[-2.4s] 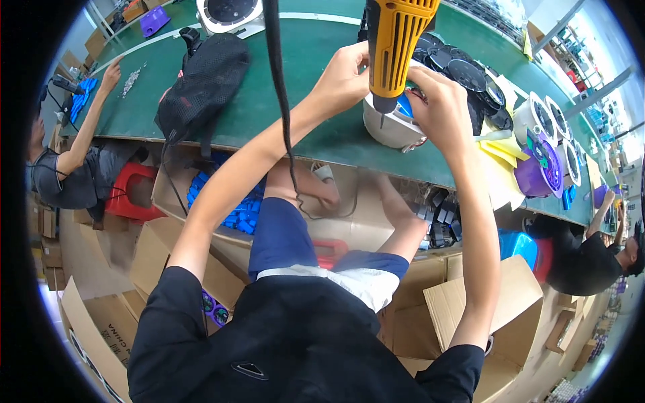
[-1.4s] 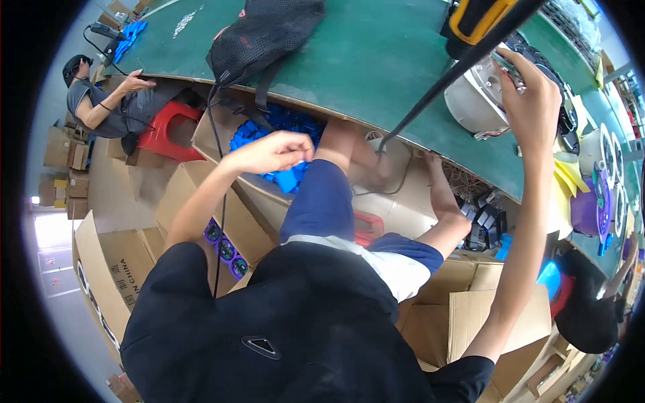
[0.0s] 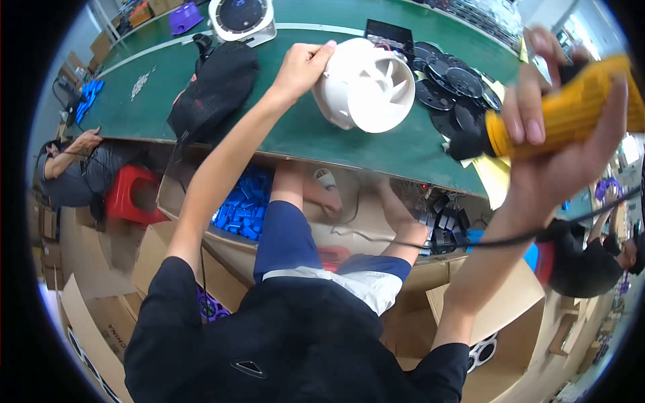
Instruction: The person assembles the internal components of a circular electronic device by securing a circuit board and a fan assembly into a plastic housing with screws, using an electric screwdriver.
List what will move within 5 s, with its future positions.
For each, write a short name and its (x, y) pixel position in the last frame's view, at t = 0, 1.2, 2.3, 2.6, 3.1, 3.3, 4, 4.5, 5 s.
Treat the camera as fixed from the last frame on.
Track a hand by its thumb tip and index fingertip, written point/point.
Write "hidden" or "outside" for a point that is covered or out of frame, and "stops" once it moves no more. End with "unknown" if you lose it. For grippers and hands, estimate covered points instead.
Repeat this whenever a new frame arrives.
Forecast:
yellow electric screwdriver: (559, 113) (458, 49) (430, 46) (440, 40) (453, 39) (436, 43) (426, 36) (390, 51) (450, 27)
white round fan housing: (363, 86) (365, 107) (362, 108) (363, 105) (331, 96) (331, 102) (333, 103) (332, 104) (327, 96)
left hand: (332, 51)/(333, 62) (394, 76)/(406, 67) (392, 83)/(394, 77) (392, 86)/(402, 72) (350, 85)/(384, 63) (361, 85)/(367, 61) (363, 80)/(368, 60) (364, 84)/(357, 74) (355, 78)/(355, 42)
right hand: (620, 115)/(564, 31) outside/(445, 16) (464, 5)/(443, 19) outside/(435, 9) (431, 7)/(431, 20) outside/(423, 6) outside/(404, 4) outside/(371, 6) outside/(431, 1)

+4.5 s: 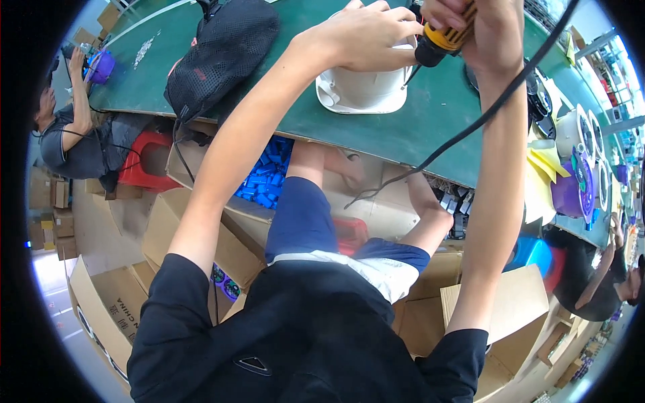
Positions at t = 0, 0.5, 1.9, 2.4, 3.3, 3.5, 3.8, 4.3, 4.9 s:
yellow electric screwdriver: (456, 24) (529, 12) (503, 33) (491, 9) (428, 7) outside outside (510, 11) (479, 12)
white round fan housing: (365, 75) (360, 65) (361, 52) (364, 55) (363, 57) (366, 54) (367, 51) (361, 39) (337, 27)
left hand: (407, 56)/(398, 42) (397, 47)/(398, 4) (377, 58)/(399, 11) (395, 57)/(396, 8) (395, 57)/(395, 8) (392, 60)/(388, 17) (386, 53)/(395, 12) (348, 51)/(384, 25) (298, 23)/outside

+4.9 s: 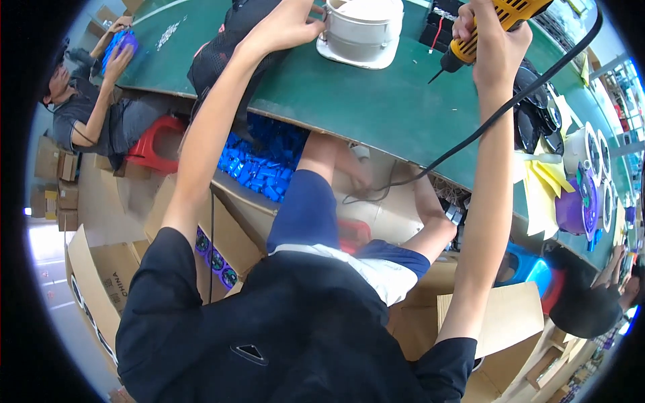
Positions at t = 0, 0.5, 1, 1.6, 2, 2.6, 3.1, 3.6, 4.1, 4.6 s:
yellow electric screwdriver: (494, 22) (498, 20) (495, 17) (488, 27) (491, 28) (505, 35) (509, 39) (509, 16) (509, 19) (507, 14)
white round fan housing: (361, 28) (371, 30) (372, 27) (375, 18) (372, 17) (372, 18) (369, 30) (353, 48) (360, 57) (360, 59)
left hand: (325, 20)/outside (328, 30)/(329, 28) (335, 35)/(334, 33) (350, 29)/(341, 26) (343, 21)/(330, 25) (413, 76)/(406, 67) (389, 24)/outside (398, 28)/(395, 7) (396, 20)/(384, 5) (394, 19)/(383, 4)
right hand: outside outside/(457, 2) outside/(466, 8) (467, 0)/(466, 12) (465, 1)/(468, 15) (476, 4)/(472, 15) (464, 4)/(467, 14) outside outside outside

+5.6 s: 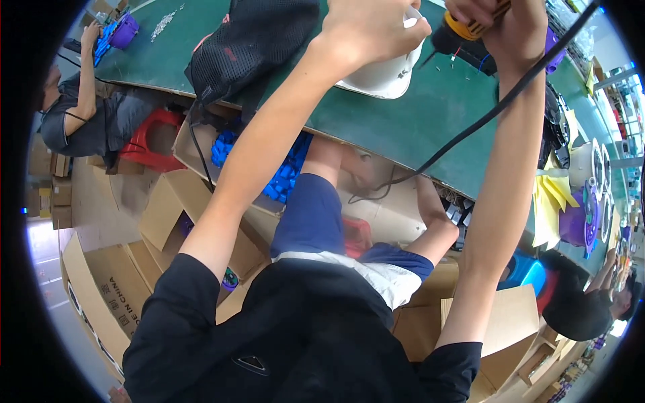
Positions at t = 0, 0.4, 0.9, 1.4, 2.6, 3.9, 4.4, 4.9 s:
yellow electric screwdriver: (474, 16) (548, 38) (540, 55) (558, 79) (547, 28) stops
white round fan housing: (383, 58) (379, 42) (379, 33) (390, 2) hidden hidden hidden hidden
white round fan housing: hidden hidden hidden hidden hidden (438, 373) (529, 353) (537, 285)
left hand: (425, 22)/outside (416, 56)/(424, 49) (381, 73)/(375, 69) (381, 50)/(380, 39) outside (412, 11)/(412, 6) (469, 106)/(469, 72) (482, 128)/(493, 122)
right hand: outside (527, 5)/(525, 16) (511, 35)/(507, 40) (533, 56)/(528, 58) (573, 298)/(578, 294) (449, 378)/(446, 382) (539, 377)/(535, 378) (583, 302)/(571, 316)

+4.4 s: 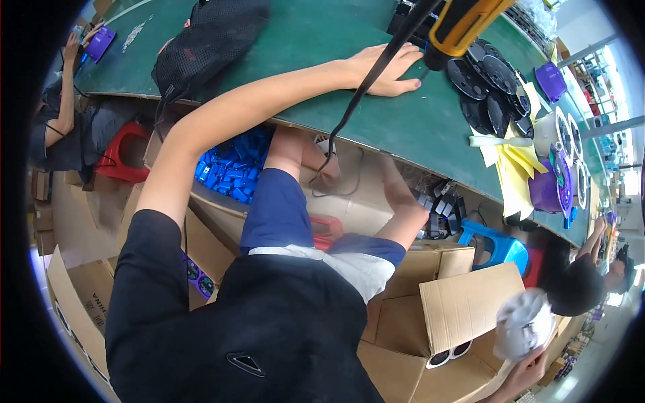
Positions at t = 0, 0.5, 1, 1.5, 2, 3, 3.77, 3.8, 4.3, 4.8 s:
white round fan housing: (524, 324) (515, 250) (514, 170) (426, 59) (336, 59) (334, 68) (334, 57) stops
black round cover: hidden hidden hidden hidden (338, 42) (338, 50) (342, 41) (341, 42) (351, 46) (349, 46)
translucent white stick: (500, 141) (500, 141) (500, 141) (500, 141) (500, 141) (507, 167) (405, 141) (421, 136) (414, 95) (392, 87)
left hand: (417, 85)/(416, 54) (432, 104)/(444, 98) (445, 68)/(451, 69) (353, 1)/outside outside (329, 78)/(359, 25) (334, 25)/(347, 13) (332, 25)/(345, 13) (337, 23)/(366, 20) (344, 29)/(357, 20)
right hand: (541, 347)/(537, 348) (569, 259)/(559, 276) (575, 171)/(571, 182) (466, 42)/(476, 46) (351, 104)/(338, 84) (507, 177)/(514, 162) (489, 215)/(476, 176) (496, 210)/(485, 169) (487, 149)/(472, 117) (458, 145)/(419, 100)

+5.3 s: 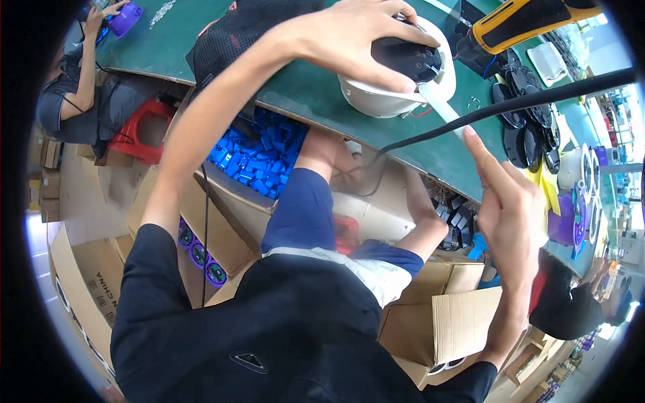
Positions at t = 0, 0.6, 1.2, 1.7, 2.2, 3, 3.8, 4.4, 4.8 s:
black round cover: (405, 54) (408, 54) (407, 50) (404, 51) (407, 49) (415, 49) (417, 53) (421, 50) (416, 57)
translucent white stick: (443, 109) (445, 104) (440, 100) (463, 75) (457, 96) (456, 95) (456, 95) (462, 81) (467, 95)
left hand: (410, 90)/(433, 36) (403, 81)/(419, 36) (406, 75)/(420, 34) (399, 67)/(411, 43) (395, 75)/(432, 39) (421, 80)/(442, 53) (424, 83)/(440, 55) (423, 82)/(449, 45) (401, 73)/(445, 34)
right hand: (500, 185)/(474, 134) (495, 182)/(472, 127) (477, 188)/(457, 126) (495, 140)/(478, 87) (511, 164)/(485, 116) (498, 170)/(475, 118) (500, 160)/(478, 115) (476, 151)/(470, 111) (501, 158)/(487, 115)

